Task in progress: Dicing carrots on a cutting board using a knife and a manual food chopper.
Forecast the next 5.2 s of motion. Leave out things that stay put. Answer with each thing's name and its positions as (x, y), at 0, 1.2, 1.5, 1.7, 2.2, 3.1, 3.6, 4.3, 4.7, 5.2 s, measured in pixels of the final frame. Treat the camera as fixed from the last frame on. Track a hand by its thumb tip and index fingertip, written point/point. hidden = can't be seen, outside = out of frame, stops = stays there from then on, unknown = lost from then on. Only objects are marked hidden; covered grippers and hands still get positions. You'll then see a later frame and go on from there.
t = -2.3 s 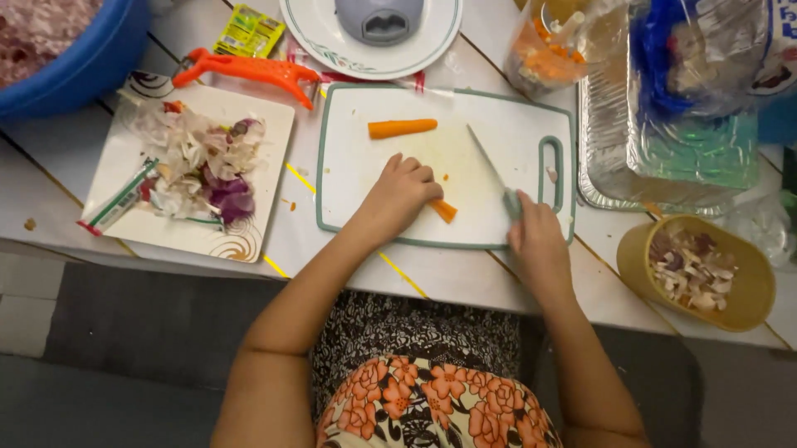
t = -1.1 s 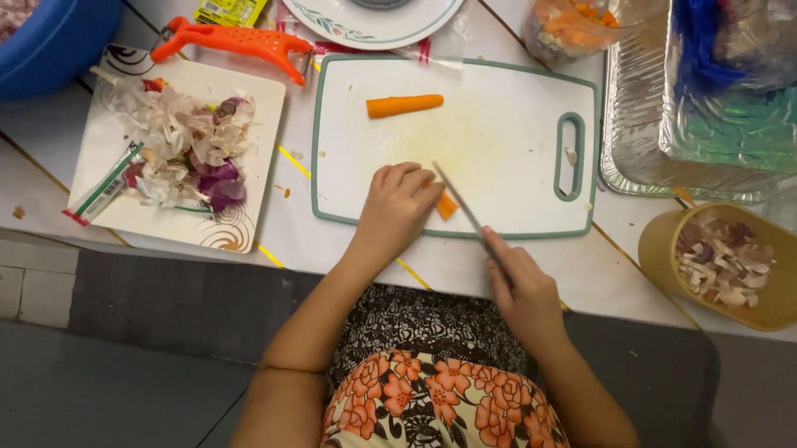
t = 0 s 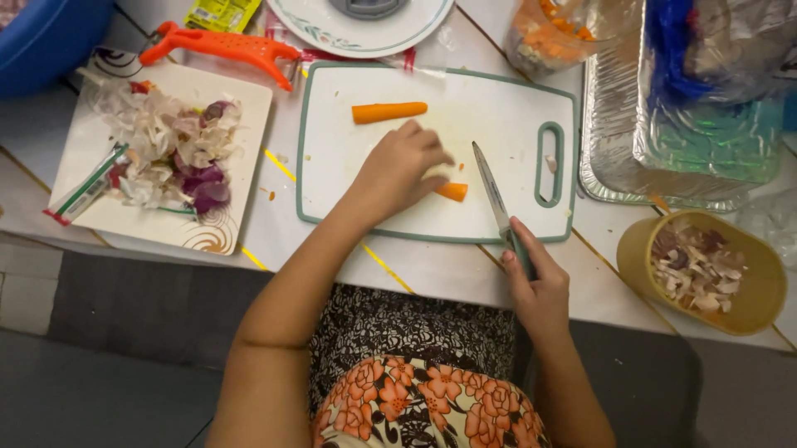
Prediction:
kitchen knife with gray-green handle: (499, 212) (466, 220) (464, 220) (463, 217) (461, 215) (481, 209) (489, 214) (462, 227) (446, 211) (446, 223)
short carrot piece: (446, 189) (444, 198) (444, 198) (444, 198) (444, 198) (442, 193) (426, 191) (424, 184) (425, 180) (420, 184)
left hand: (440, 184)/(447, 166) (459, 129)/(474, 116) (483, 134)/(499, 126) (480, 149)/(501, 138) (487, 152)/(516, 138) (438, 194)/(436, 178) (420, 201)/(418, 192) (421, 193)/(419, 185) (420, 192)/(420, 188) (409, 198)/(411, 195)
right hand: (505, 254)/(512, 222) (482, 258)/(477, 227) (483, 257)/(470, 226) (484, 256)/(469, 225) (484, 251)/(466, 222) (503, 250)/(492, 211) (499, 256)/(507, 220) (480, 270)/(473, 240) (475, 248)/(451, 216) (473, 265)/(453, 232)

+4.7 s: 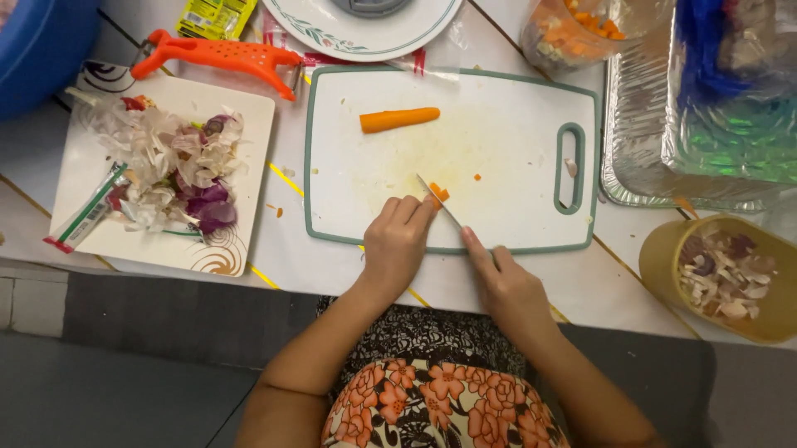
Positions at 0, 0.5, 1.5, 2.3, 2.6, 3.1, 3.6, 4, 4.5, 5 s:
kitchen knife with gray-green handle: (460, 227) (460, 239) (457, 237) (448, 239) (453, 225) (439, 234) (445, 238) (490, 224) (517, 212) (568, 183)
left hand: (432, 208)/(432, 204) (421, 215)/(423, 213) (425, 216)/(421, 216) (419, 218)/(416, 218) (413, 225)/(411, 214) (411, 227)/(410, 227) (417, 218)/(419, 214) (417, 213)/(422, 190) (453, 219)/(457, 188) (451, 202)/(440, 201)
right hand: (490, 264)/(465, 233) (488, 282)/(467, 249) (482, 281)/(463, 246) (477, 280)/(453, 246) (474, 266)/(461, 231) (459, 272)/(439, 239) (465, 275)/(449, 237) (500, 262)/(496, 220) (525, 252)/(525, 209) (557, 217)/(584, 181)

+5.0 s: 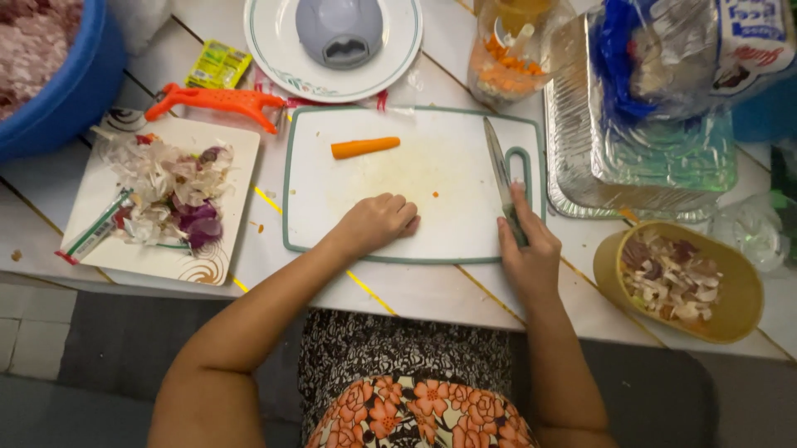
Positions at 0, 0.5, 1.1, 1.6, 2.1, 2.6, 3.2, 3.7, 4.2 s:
kitchen knife with gray-green handle: (504, 189) (541, 185) (548, 191) (531, 193) (536, 193) (543, 190) (539, 191) (442, 246) (439, 244)
long tapered carrot piece: (365, 147) (365, 147) (365, 147) (365, 147) (365, 147) (365, 147) (379, 150) (394, 233) (399, 228)
left hand: (416, 217)/(406, 216) outside outside (386, 239)/(396, 228) (386, 234)/(389, 228) (516, 53)/(507, 38) (369, 154)/(372, 152) (368, 230)/(385, 209) (382, 229)/(387, 182)
right hand: (501, 220)/(515, 186) (527, 222)/(556, 193) (537, 217)/(563, 193) (522, 226)/(543, 201) (526, 226)/(548, 199) (530, 224)/(556, 196) (525, 226)/(551, 199) (459, 278)/(450, 252) (450, 279)/(447, 245)

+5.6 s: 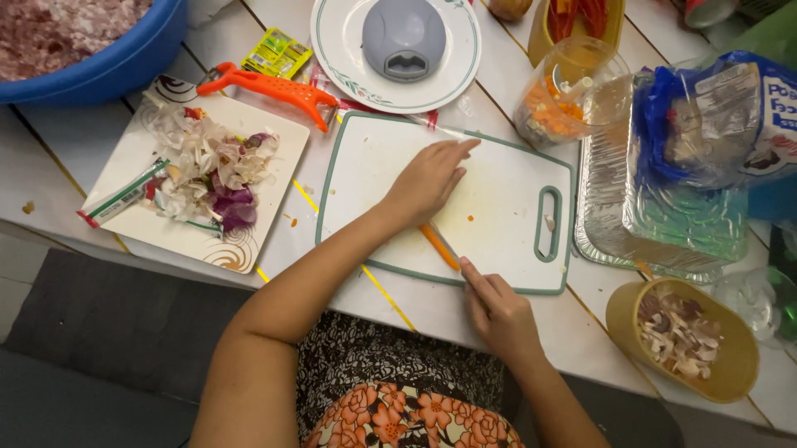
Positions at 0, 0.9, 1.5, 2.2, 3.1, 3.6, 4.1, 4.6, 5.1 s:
left hand: (461, 168)/(475, 141) (470, 171)/(486, 143) (470, 178)/(490, 153) (465, 183)/(488, 159) (473, 182)/(502, 160) (471, 186)/(500, 162) (465, 192)/(508, 174) (458, 188)/(501, 182) (417, 224)/(437, 199)

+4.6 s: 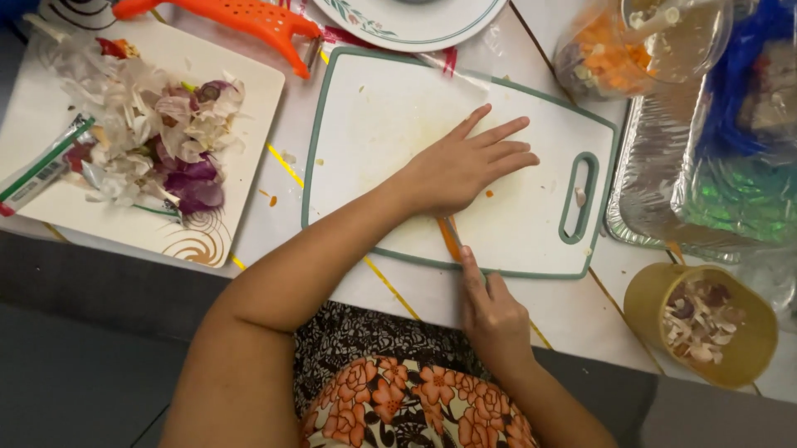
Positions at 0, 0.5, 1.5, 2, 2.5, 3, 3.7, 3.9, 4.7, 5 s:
kitchen knife with gray-green handle: (458, 241) (464, 241) (477, 247) (474, 243) (475, 244) (472, 243) (471, 242) (467, 251) (476, 245) (474, 246)
left hand: (479, 163)/(534, 158) (426, 209)/(453, 177) (432, 207)/(445, 195) (431, 207)/(449, 194) (432, 206)/(451, 193) (431, 207)/(450, 194) (430, 208)/(449, 195) (443, 204)/(468, 183) (436, 203)/(462, 197) (434, 206)/(459, 198)
right hand: (477, 283)/(465, 255) (484, 283)/(476, 251) (486, 292)/(487, 263) (493, 290)/(481, 257) (495, 290)/(483, 259) (495, 288)/(482, 257) (491, 288)/(480, 257) (487, 288)/(474, 257) (487, 288)/(483, 257) (485, 288)/(480, 257)

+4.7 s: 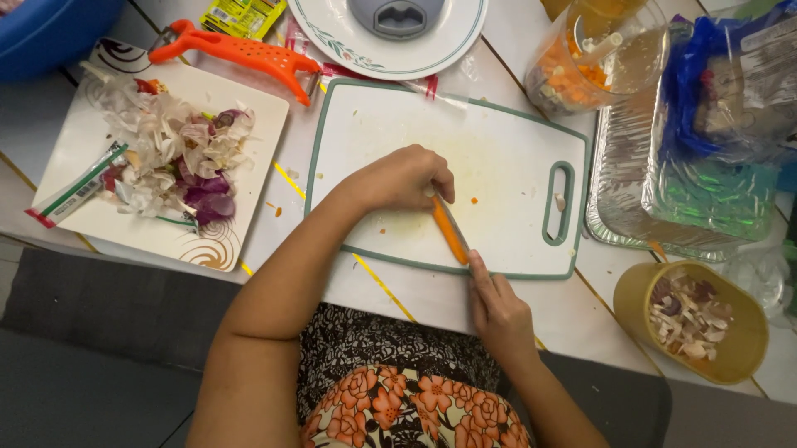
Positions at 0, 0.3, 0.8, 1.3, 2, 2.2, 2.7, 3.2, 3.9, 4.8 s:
left hand: (426, 207)/(449, 200) (424, 210)/(447, 201) (424, 206)/(445, 205) (421, 206)/(444, 207) (468, 190)/(521, 153) (487, 182)/(528, 159) (486, 163)/(525, 140) (474, 154)/(512, 128) (479, 165)/(517, 148) (483, 178)/(513, 171)

